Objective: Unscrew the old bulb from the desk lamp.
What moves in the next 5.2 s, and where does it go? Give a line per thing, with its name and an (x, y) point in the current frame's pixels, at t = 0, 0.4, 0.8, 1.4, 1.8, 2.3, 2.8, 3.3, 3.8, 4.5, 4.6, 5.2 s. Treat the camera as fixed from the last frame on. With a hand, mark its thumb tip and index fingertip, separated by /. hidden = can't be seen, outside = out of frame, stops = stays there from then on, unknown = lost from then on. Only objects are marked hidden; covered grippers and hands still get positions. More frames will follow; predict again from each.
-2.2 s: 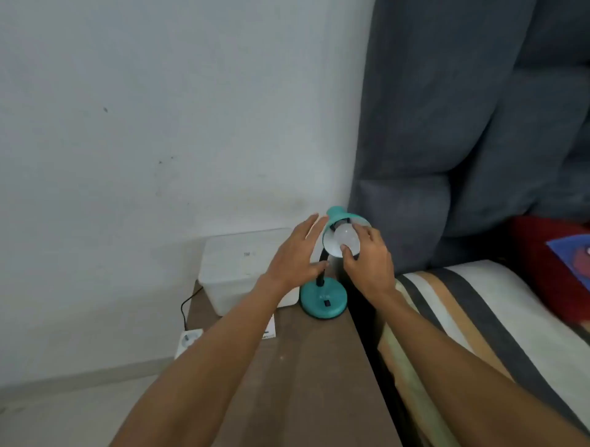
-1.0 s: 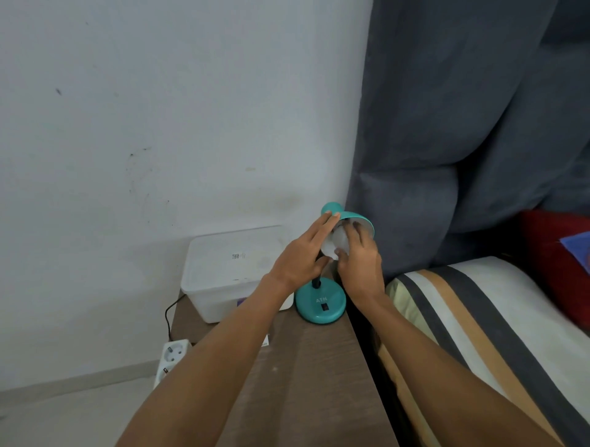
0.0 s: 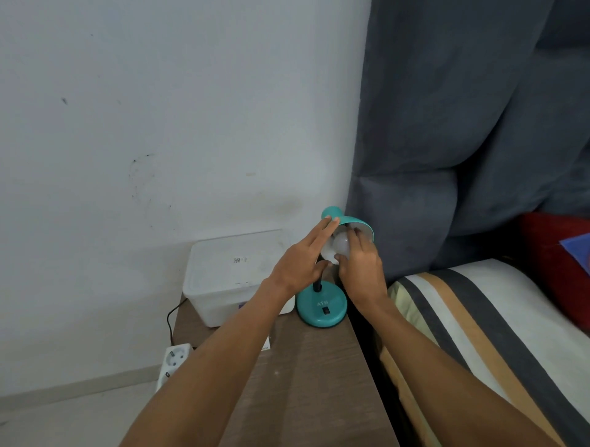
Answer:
white light bulb: (342, 241) (341, 241) (342, 241) (344, 240) (343, 240) (342, 241) (344, 242) (343, 242) (344, 241) (352, 241) (356, 245) (310, 324)
left hand: (328, 262)/(336, 219) (328, 262)/(335, 219) (327, 261)/(333, 218) (326, 261)/(336, 220) (327, 261)/(334, 219) (326, 260)/(333, 219) (325, 261)/(337, 218) (326, 262)/(336, 220) (325, 261)/(336, 218) (327, 264)/(334, 215) (328, 267)/(326, 215) (263, 334)/(240, 295)
right hand: (338, 257)/(350, 228) (341, 261)/(344, 227) (339, 259)/(342, 227) (338, 257)/(351, 228) (340, 258)/(350, 228) (339, 260)/(346, 227) (333, 251)/(354, 226) (336, 256)/(354, 230) (338, 255)/(347, 227) (345, 259)/(360, 230) (349, 262)/(362, 233) (309, 327)/(320, 296)

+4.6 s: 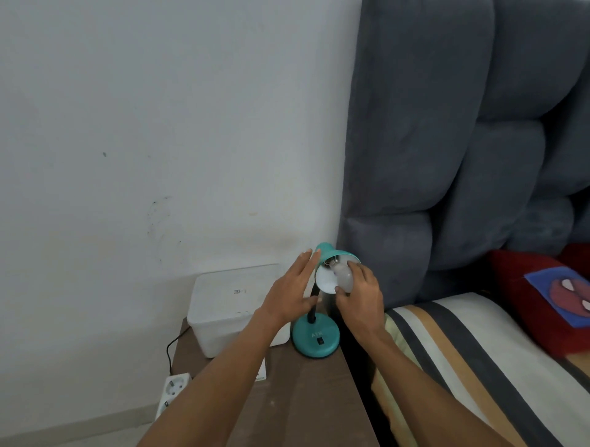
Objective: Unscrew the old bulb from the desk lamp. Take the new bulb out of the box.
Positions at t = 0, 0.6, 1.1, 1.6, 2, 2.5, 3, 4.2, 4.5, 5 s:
white light bulb: (343, 275) (305, 341) (290, 374) (288, 381) stops
white light bulb: hidden hidden hidden hidden hidden hidden (258, 354) (258, 349) (247, 343) (281, 355)
purple and white bulb carton: (262, 371) (262, 371) (247, 355) (249, 361) stops
left hand: (320, 296)/(318, 249) (261, 360)/(241, 323) (262, 370)/(236, 333) (261, 371)/(243, 337) (260, 372)/(242, 336) (259, 370)/(243, 335) (258, 373)/(242, 345) (258, 374)/(241, 332) stops
right hand: (339, 291)/(349, 265) (303, 351)/(313, 321) (292, 382)/(304, 361) (264, 350)/(264, 334) (258, 354)/(251, 342) (254, 354)/(250, 345) (256, 314)/(258, 321) (255, 352)/(250, 340) (241, 328)/(243, 316) (268, 325)/(266, 326)

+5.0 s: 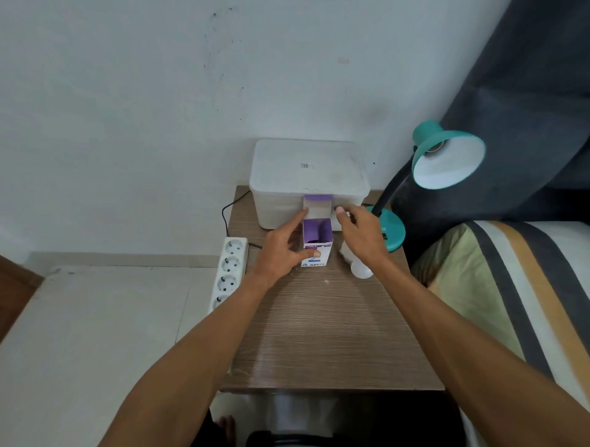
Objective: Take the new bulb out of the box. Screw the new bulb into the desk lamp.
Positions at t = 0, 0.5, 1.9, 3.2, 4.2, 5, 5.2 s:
white light bulb: (348, 241) (347, 251) (346, 245) (359, 242) (464, 168) (441, 163) (445, 159)
purple and white bulb carton: (317, 242) (317, 243) (319, 241) (315, 231) (332, 244) stops
left hand: (320, 257)/(307, 211) (319, 256)/(305, 210) (318, 252)/(315, 215) (314, 241)/(308, 217) (423, 196)/(438, 127) (423, 186)/(449, 131) (419, 185)/(447, 130)
right hand: (341, 208)/(335, 210) (339, 217)/(333, 214) (330, 239)/(333, 228) (355, 224)/(356, 213) (451, 178)/(464, 156) (435, 182)/(458, 145) (437, 166)/(462, 142)

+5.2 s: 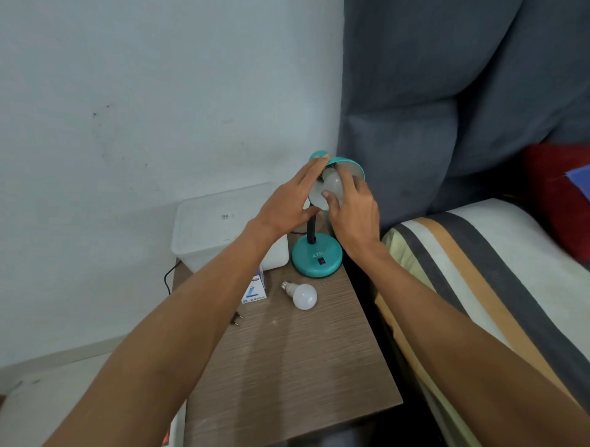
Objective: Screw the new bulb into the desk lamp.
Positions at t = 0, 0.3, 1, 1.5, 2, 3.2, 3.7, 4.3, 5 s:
right hand: (327, 193)/(340, 167) (329, 192)/(351, 171) (329, 190)/(341, 167) (326, 196)/(338, 170) (324, 198)/(338, 170) (332, 182)/(347, 168) (330, 184)/(347, 170) (323, 203)/(338, 175) (325, 186)/(346, 171)

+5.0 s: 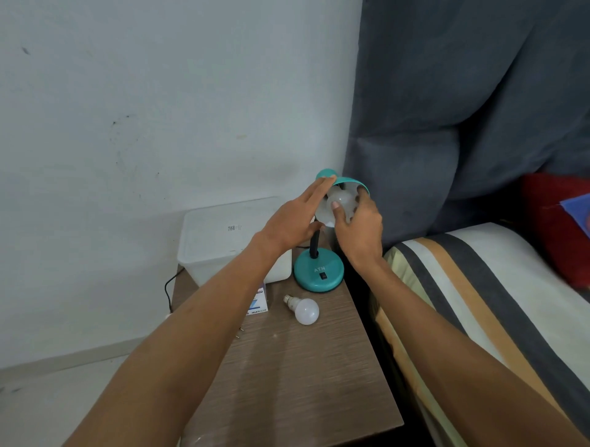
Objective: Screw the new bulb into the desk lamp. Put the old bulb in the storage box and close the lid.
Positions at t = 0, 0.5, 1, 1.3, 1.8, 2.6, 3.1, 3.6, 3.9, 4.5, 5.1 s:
white storage box lid: (231, 229) (231, 229) (231, 229) (231, 229) (231, 229) (238, 229) (236, 226) (224, 235) (235, 296) (267, 398) (270, 401)
left hand: (323, 227)/(331, 178) (322, 226)/(332, 177) (321, 225)/(331, 177) (321, 225)/(333, 176) (273, 221)/(252, 195) (216, 241)/(191, 219) (216, 238)/(188, 216) (201, 255)/(165, 223) (213, 326)/(171, 287) (249, 423)/(206, 379) (228, 345)/(201, 322)
right hand: (335, 203)/(354, 190) (328, 218)/(346, 189) (329, 216)/(340, 187) (330, 211)/(344, 187) (276, 208)/(280, 184) (260, 227)/(273, 209) (259, 224)/(273, 206) (252, 235)/(268, 209) (266, 298)/(284, 266) (300, 401)/(317, 363) (303, 339)/(305, 317)

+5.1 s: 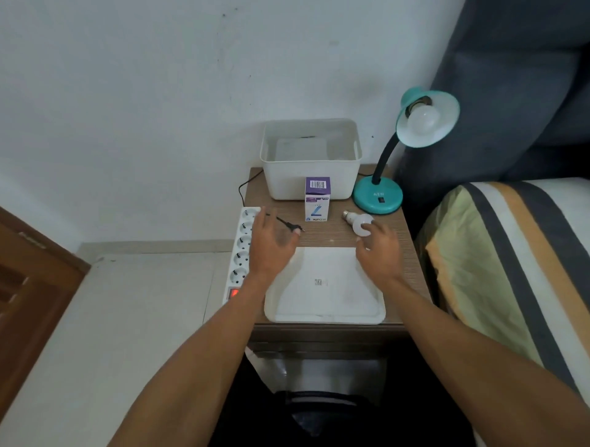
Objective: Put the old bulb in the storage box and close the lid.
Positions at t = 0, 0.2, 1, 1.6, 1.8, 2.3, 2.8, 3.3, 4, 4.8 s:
white light bulb: (360, 223) (357, 218) (357, 203) (317, 134) (309, 149) (309, 155) (315, 156) (315, 156) (315, 156) hidden
white storage box lid: (323, 284) (323, 284) (323, 284) (323, 284) (323, 284) (323, 284) (323, 284) (323, 284) (322, 283) (313, 145)
left hand: (298, 230)/(276, 210) (292, 176)/(263, 162) (301, 156)/(268, 135) (302, 153)/(274, 137) (301, 153)/(272, 135) (301, 155)/(269, 135) (295, 154)/(261, 139) (302, 261)/(284, 247) (305, 287)/(278, 264) (296, 152)/(268, 133)
right hand: (360, 241)/(364, 225) (352, 217)/(358, 202) (348, 201)/(348, 190) (307, 133)/(306, 125) (302, 150)/(302, 140) (300, 156)/(307, 150) (309, 143)/(312, 131) (342, 245)/(343, 230) (347, 293)/(359, 274) (343, 153)/(354, 133)

